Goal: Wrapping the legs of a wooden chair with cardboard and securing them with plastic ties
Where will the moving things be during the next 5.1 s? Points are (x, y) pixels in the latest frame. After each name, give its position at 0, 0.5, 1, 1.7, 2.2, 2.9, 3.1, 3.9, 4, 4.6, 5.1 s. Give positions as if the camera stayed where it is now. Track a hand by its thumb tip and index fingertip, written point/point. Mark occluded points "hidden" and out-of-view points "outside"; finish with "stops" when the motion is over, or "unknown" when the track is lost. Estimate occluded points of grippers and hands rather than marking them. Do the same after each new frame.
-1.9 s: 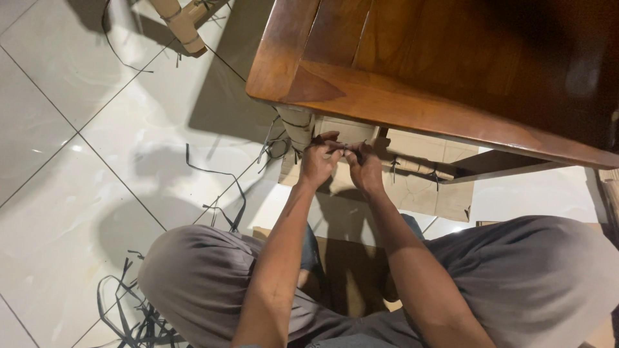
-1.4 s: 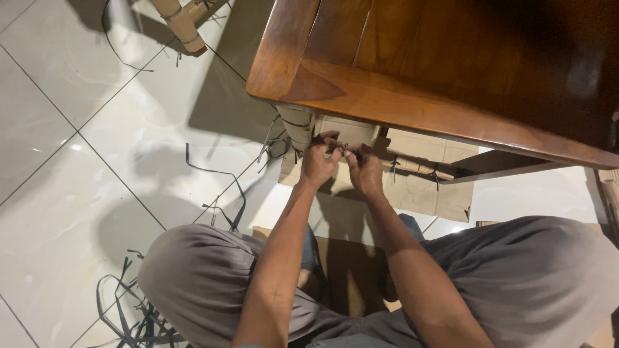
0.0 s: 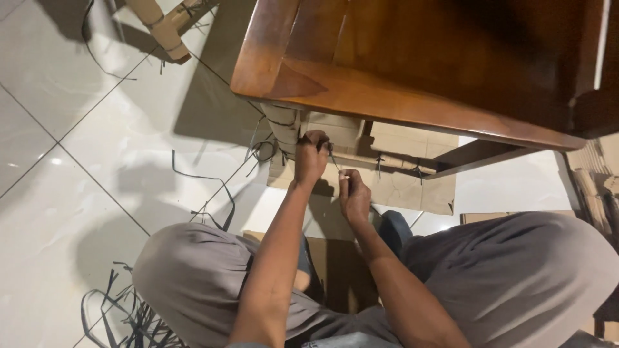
brown wooden chair: (411, 58) (411, 58) (485, 16) (511, 11) outside (455, 2) (439, 3) (413, 2) (404, 1) outside (370, 10)
black plastic tie: (335, 159) (328, 141) (361, 138) stops
left hand: (328, 144)/(328, 143) (333, 139)/(335, 131) (400, 122)/(377, 109) (412, 99)/(410, 138) (354, 43)/(348, 61) (487, 147)/(441, 100) (480, 146)/(434, 103) (459, 153)/(421, 105) (426, 146)/(406, 117) (398, 155)/(402, 153) (413, 188)/(411, 189)
right hand: (343, 178)/(341, 175) (463, 160)/(459, 160) (574, 148)/(523, 134) (567, 140)/(534, 120) (500, 118)/(478, 105) (506, 119)/(479, 102) (501, 121)/(480, 104) (492, 121)/(480, 105) (485, 122)/(470, 111) (445, 155)/(434, 145) (452, 189)/(436, 191)

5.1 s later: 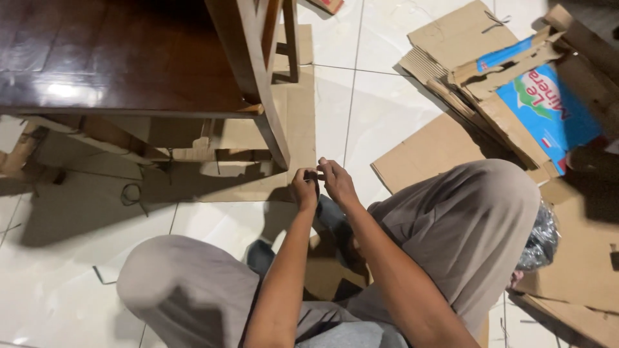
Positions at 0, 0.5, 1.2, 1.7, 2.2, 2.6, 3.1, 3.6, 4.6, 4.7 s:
creased brown cardboard piece: hidden (468, 198) (468, 198) (468, 198) (468, 198) (460, 214) (438, 172) (398, 182) stops
left hand: (312, 170)/(313, 172) (337, 178)/(340, 179) (354, 186)/(355, 186) (360, 184)/(360, 187) (368, 191)/(368, 192) (369, 196)/(370, 196) (382, 183)/(381, 182) (397, 164)/(394, 163) (382, 187)/(366, 177) (382, 190)/(369, 176)
right hand: (321, 157)/(319, 164) (344, 174)/(345, 176) (361, 186)/(360, 184) (364, 184)/(364, 182) (383, 200)/(383, 197) (445, 212)/(472, 214) (446, 170)/(440, 180) (435, 166)/(419, 170) (426, 131)/(430, 129) (442, 126)/(450, 123)

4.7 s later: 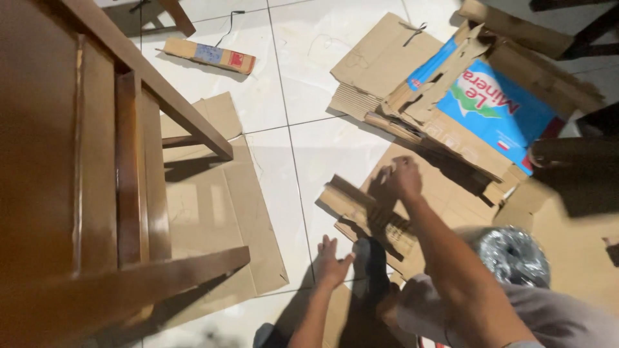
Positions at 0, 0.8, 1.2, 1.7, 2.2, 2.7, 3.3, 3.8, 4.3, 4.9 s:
brown wooden chair: (63, 213) (63, 213) (63, 213) (63, 213) (63, 213) (63, 213) (63, 213) (63, 213) (63, 213) (5, 230)
curled corrugated cardboard sheet: (366, 108) (356, 126) (334, 189) (342, 206) (273, 195) (241, 212) (194, 262) (191, 252) (195, 250) (195, 258)
left hand: (352, 254)/(334, 239) (355, 242)/(340, 232) (327, 230)/(324, 221) (357, 264)/(353, 250) (276, 237)/(273, 229) (234, 266)/(235, 274) (196, 293)/(179, 289) (188, 257)/(185, 258) (203, 252)/(189, 247) (213, 261)/(204, 252)
right hand: (387, 169)/(394, 162) (360, 152)/(359, 135) (347, 201)/(352, 188) (366, 204)/(368, 200) (309, 214)/(309, 214) (249, 263)/(259, 228) (205, 294)/(211, 257) (199, 275)/(199, 238) (196, 279)/(194, 241) (194, 284)/(198, 262)

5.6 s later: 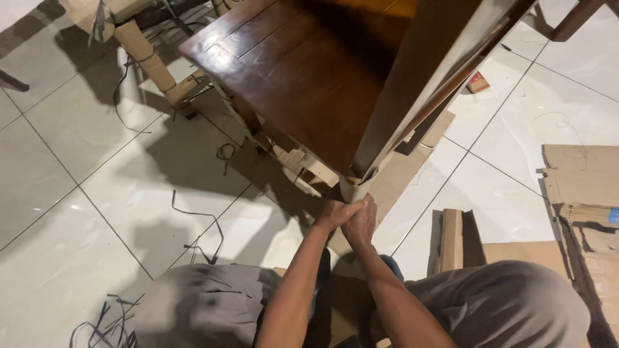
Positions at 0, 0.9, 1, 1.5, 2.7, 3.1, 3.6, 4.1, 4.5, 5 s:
brown wooden chair: (324, 72) (306, 77) (310, 73) stops
curled corrugated cardboard sheet: (352, 193) (338, 206) (338, 207) (338, 201) (350, 204) (358, 183) stops
left hand: (365, 211)/(357, 203) (367, 216)/(345, 204) (370, 218)/(336, 186) (356, 215)/(337, 206) (318, 212)/(316, 208) (303, 222)/(308, 223) (276, 247)/(277, 243) (259, 256)/(257, 251) (215, 290)/(211, 283) (198, 301)/(160, 320)
right hand: (344, 209)/(359, 197) (341, 226)/(364, 208) (340, 231)/(369, 208) (333, 237)/(354, 219) (360, 238)/(365, 239) (327, 265)/(332, 259) (303, 264)/(305, 263) stops

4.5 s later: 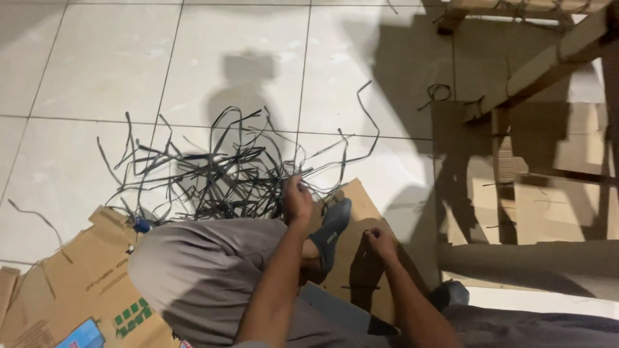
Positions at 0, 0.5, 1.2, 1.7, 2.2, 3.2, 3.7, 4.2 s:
black plastic tie: hidden hidden (251, 163) (257, 112) (317, 116) (408, 185) (416, 189) (425, 195)
left hand: (300, 187)/(302, 180) (285, 182)/(256, 169) (260, 168)/(260, 168) (261, 123)/(255, 121) (322, 125)/(318, 124) (386, 182)/(390, 178) (409, 179)/(404, 184) (434, 191)/(424, 193)
right hand: (363, 234)/(368, 233) (363, 231)/(367, 231) (364, 232)/(367, 230) (361, 233)/(367, 232) (365, 229)/(368, 228) (419, 186)/(414, 184) (422, 189)/(413, 186) (423, 202)/(417, 205)

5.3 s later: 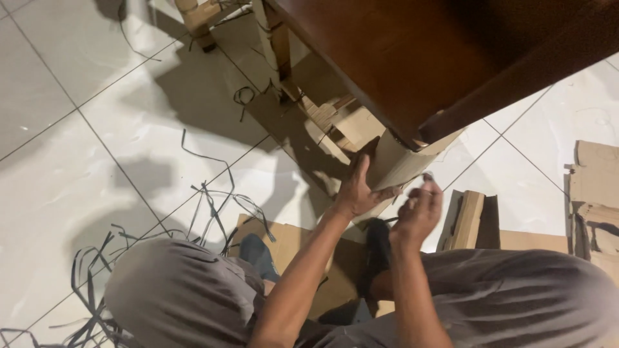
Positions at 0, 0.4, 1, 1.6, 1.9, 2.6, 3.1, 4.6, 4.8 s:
black plastic tie: (411, 201) (397, 205) (420, 197) (392, 166) (376, 141) (379, 157) (379, 160) (388, 176) (387, 176)
left hand: (408, 191)/(375, 153) (405, 169)/(387, 134) (410, 170)/(399, 155) (389, 147)/(398, 148) (380, 171)/(392, 137) (373, 162)/(376, 158) (380, 171)/(383, 164) (390, 174)/(387, 175) (387, 174)/(385, 175)
right hand: (429, 183)/(430, 177) (416, 165)/(420, 153) (433, 156)/(431, 157) (381, 159)/(415, 138) (388, 153)/(414, 139) (387, 153)/(411, 144) (387, 153)/(412, 146) (384, 187)/(385, 183) (381, 184)/(382, 184)

